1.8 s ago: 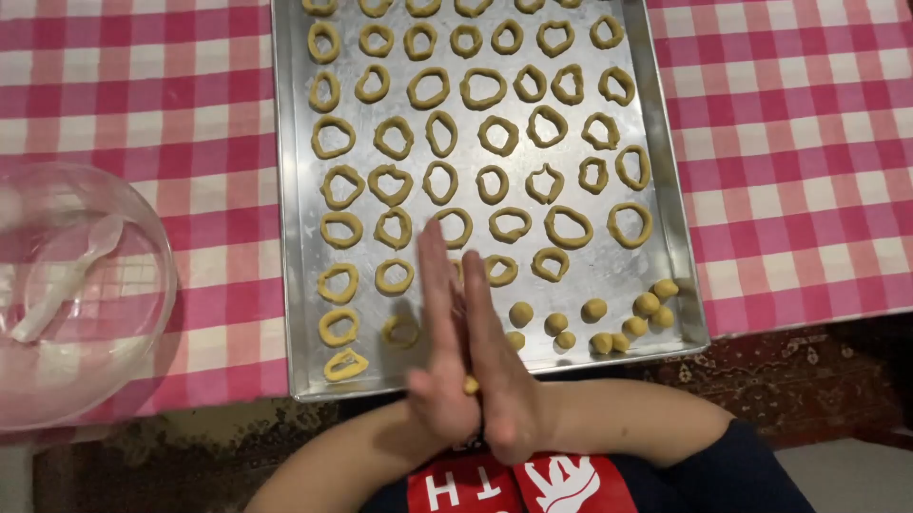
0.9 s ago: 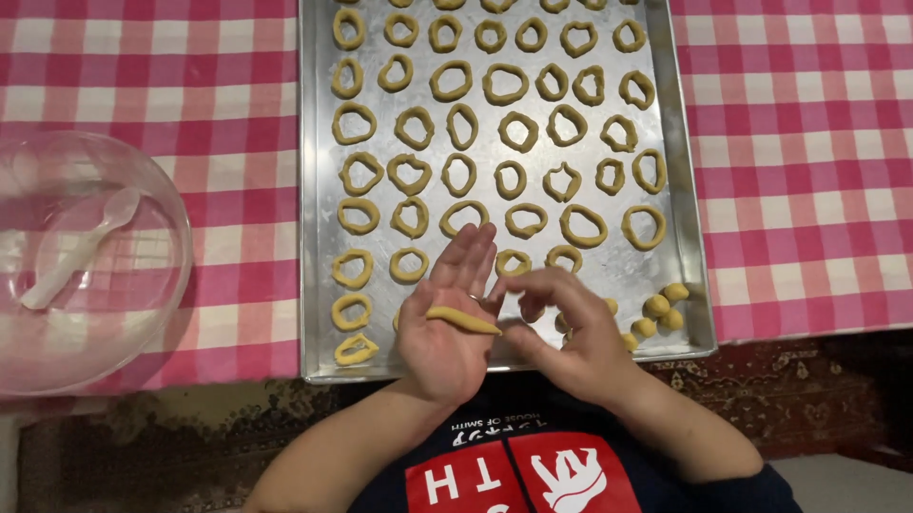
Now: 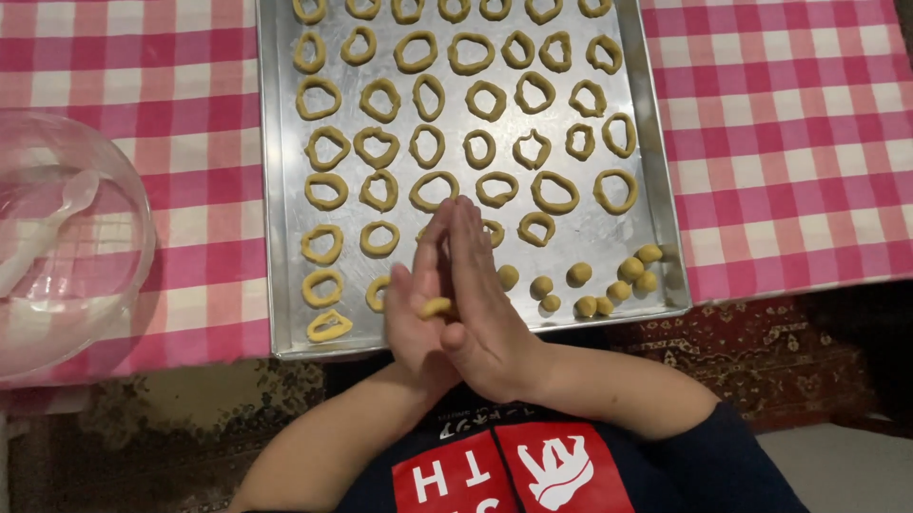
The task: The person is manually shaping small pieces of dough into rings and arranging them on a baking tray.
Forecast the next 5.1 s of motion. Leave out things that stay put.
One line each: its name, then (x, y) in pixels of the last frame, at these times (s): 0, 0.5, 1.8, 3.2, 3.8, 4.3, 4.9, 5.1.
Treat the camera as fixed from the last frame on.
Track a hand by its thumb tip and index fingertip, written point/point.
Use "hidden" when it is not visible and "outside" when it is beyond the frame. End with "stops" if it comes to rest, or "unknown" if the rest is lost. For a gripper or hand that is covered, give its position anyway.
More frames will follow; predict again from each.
yellow dough piece (smooth strand/ring): (439, 306) (508, 278) (494, 275) hidden hidden (490, 277) stops
left hand: (397, 266)/(447, 205) (386, 275)/(396, 245) (493, 272)/(483, 253) (484, 263)/(481, 279) (490, 267)/(490, 276) (478, 283)/(472, 297) (483, 284)/(470, 296) (491, 282)/(474, 293)
right hand: (451, 344)/(457, 213) (495, 320)/(491, 304) (520, 277)/(510, 269) (513, 266)/(501, 254) (515, 280)/(514, 261) (509, 283)/(505, 279) stops

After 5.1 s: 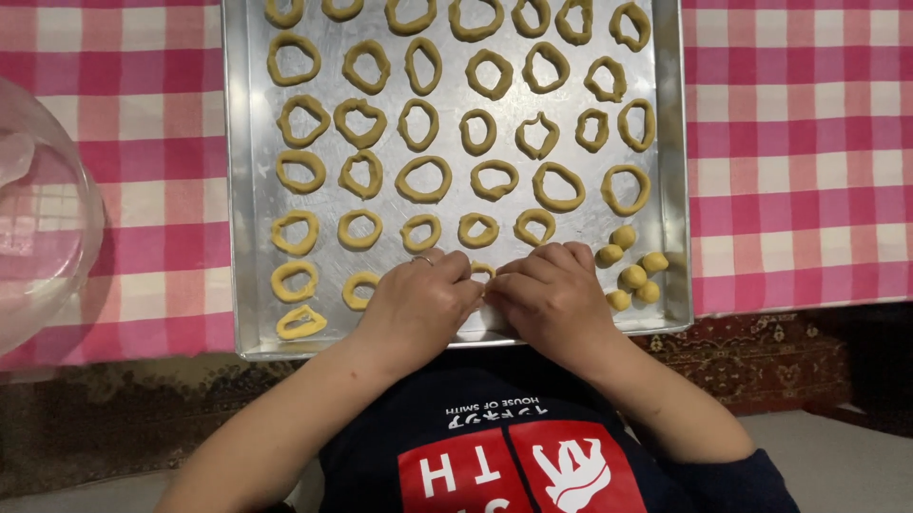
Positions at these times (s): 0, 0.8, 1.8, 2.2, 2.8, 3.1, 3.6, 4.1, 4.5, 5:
yellow dough piece (lumpy ring/strand): (536, 135) (538, 139) (537, 143) (533, 140) (532, 141) (538, 137) (536, 128) (529, 170) (520, 219) hidden
left hand: (481, 290)/(461, 299) (519, 102)/(514, 119) (526, 120)/(518, 133) (518, 110)/(513, 121) (532, 115)/(513, 129) (528, 129)/(513, 139) (514, 115)/(521, 111) (482, 159)/(489, 129) (389, 216)/(458, 183) (389, 396)/(459, 272)
right hand: (492, 291)/(493, 285) (554, 140)/(548, 126) (570, 141)/(556, 128) (552, 147)/(548, 137) (550, 146)/(548, 132) (547, 146)/(545, 126) (542, 148)/(535, 114) (524, 145)/(518, 147) (520, 232)/(515, 205) outside/(446, 364)

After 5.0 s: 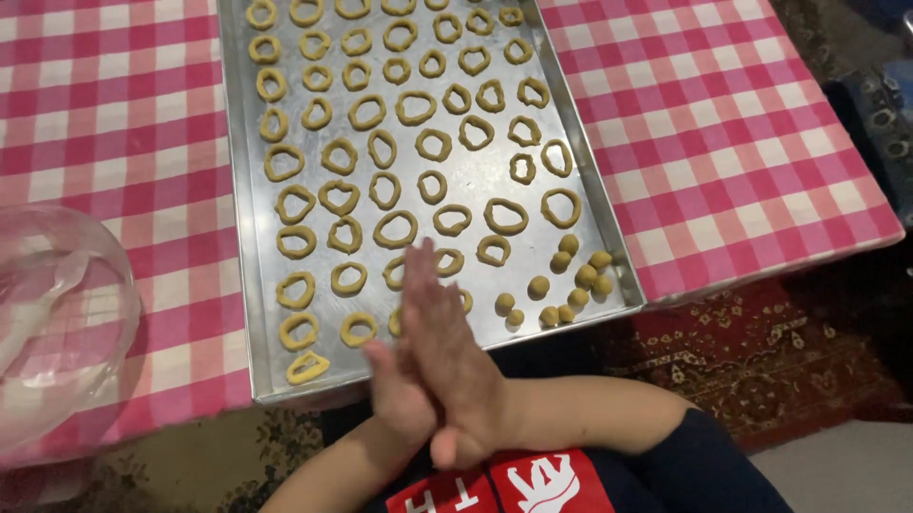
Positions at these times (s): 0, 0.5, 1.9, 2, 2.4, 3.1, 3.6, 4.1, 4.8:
yellow dough piece (lumpy ring/strand): hidden hidden hidden hidden hidden (407, 429) (404, 426) (407, 404) (401, 360)
left hand: (367, 344)/(414, 258) (354, 388)/(411, 298) (329, 345)/(361, 268) (252, 481)/(276, 298) outside/(368, 327) (353, 464)/(390, 318) (343, 467)/(385, 310) (355, 428)/(404, 293) (318, 324)/(420, 258)
right hand: (451, 464)/(406, 311) (439, 512)/(405, 328) (432, 473)/(407, 295) outside/(365, 428) outside/(363, 468) (438, 432)/(425, 272) (432, 438)/(423, 288) (427, 408)/(432, 264) (500, 370)/(451, 229)

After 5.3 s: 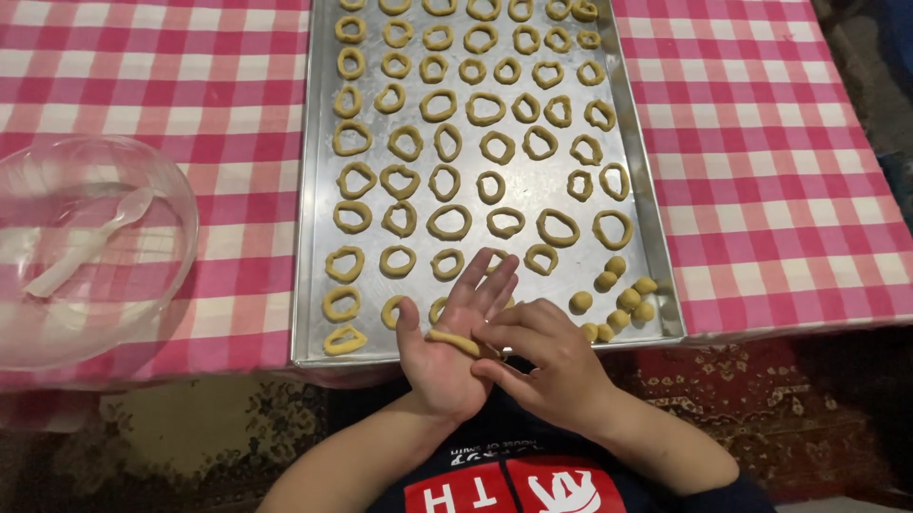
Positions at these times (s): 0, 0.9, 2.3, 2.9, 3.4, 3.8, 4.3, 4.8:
yellow dough piece (lumpy ring/strand): (459, 342) (521, 185) (518, 199) (522, 194) (517, 199) (515, 191) stops
left hand: (398, 296)/(488, 247) (503, 176)/(529, 162) (504, 161)/(504, 171) (516, 177)/(514, 182) (518, 176)/(514, 183) (496, 173)/(500, 176) (500, 170)/(503, 176) (461, 191)/(458, 191)
right hand: (473, 361)/(473, 331) (553, 200)/(538, 185) (547, 194)/(533, 186) (545, 189)/(536, 180) (547, 190)/(534, 178) (533, 181)/(530, 168) (531, 177)/(524, 158) (692, 279)/(696, 263)

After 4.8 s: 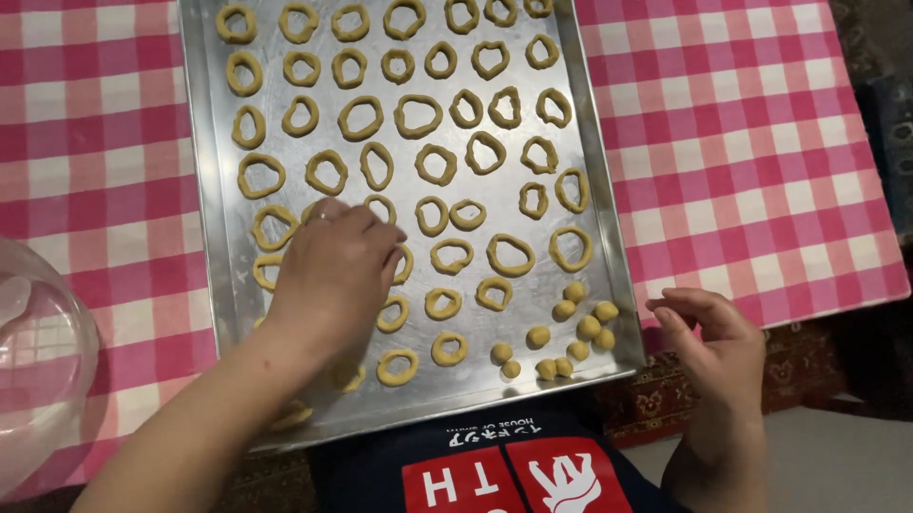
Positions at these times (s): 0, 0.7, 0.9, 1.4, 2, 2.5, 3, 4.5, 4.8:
small yellow dough piece (ball/strand/ring): (511, 369) (511, 369) (511, 369) (518, 374) (495, 481) outside outside (399, 440) (398, 460)
left hand: (395, 250)/(393, 248) outside/(385, 490) (365, 512)/(367, 485) outside/(393, 489) outside/(347, 360) outside outside/(417, 482) (295, 443)/(411, 346) outside/(352, 413)
right hand: (659, 316)/(664, 297) (630, 339)/(625, 317) (609, 361)/(605, 340) (511, 384)/(528, 368) outside/(377, 496) outside outside/(480, 389) outside/(463, 323) outside/(403, 382)

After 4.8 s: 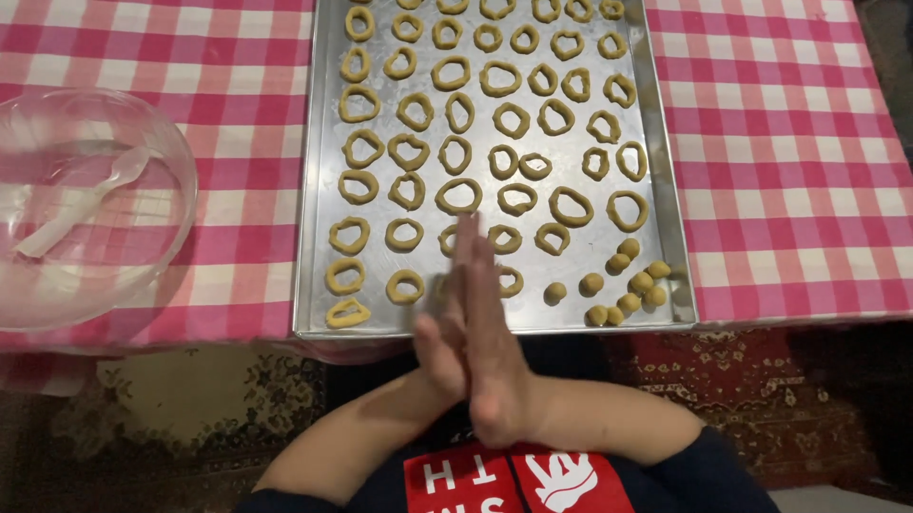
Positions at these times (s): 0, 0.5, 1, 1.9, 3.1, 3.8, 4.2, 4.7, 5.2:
small yellow dough piece (ball/strand/ring): (467, 317) (471, 334) (503, 343) hidden (577, 148) (572, 144) (572, 153) stops
left hand: (438, 346)/(449, 232) (374, 309)/(446, 206) (472, 320)/(513, 241) (469, 269)/(505, 301) (569, 133)/(575, 132) (566, 129)/(560, 143) stops
right hand: (517, 357)/(499, 210) (538, 314)/(506, 204) (534, 351)/(522, 236) (505, 346)/(505, 264) (602, 158)/(589, 156) (593, 166)/(581, 156) (595, 157)/(586, 136) (603, 138)/(610, 118) (610, 124)/(617, 103)

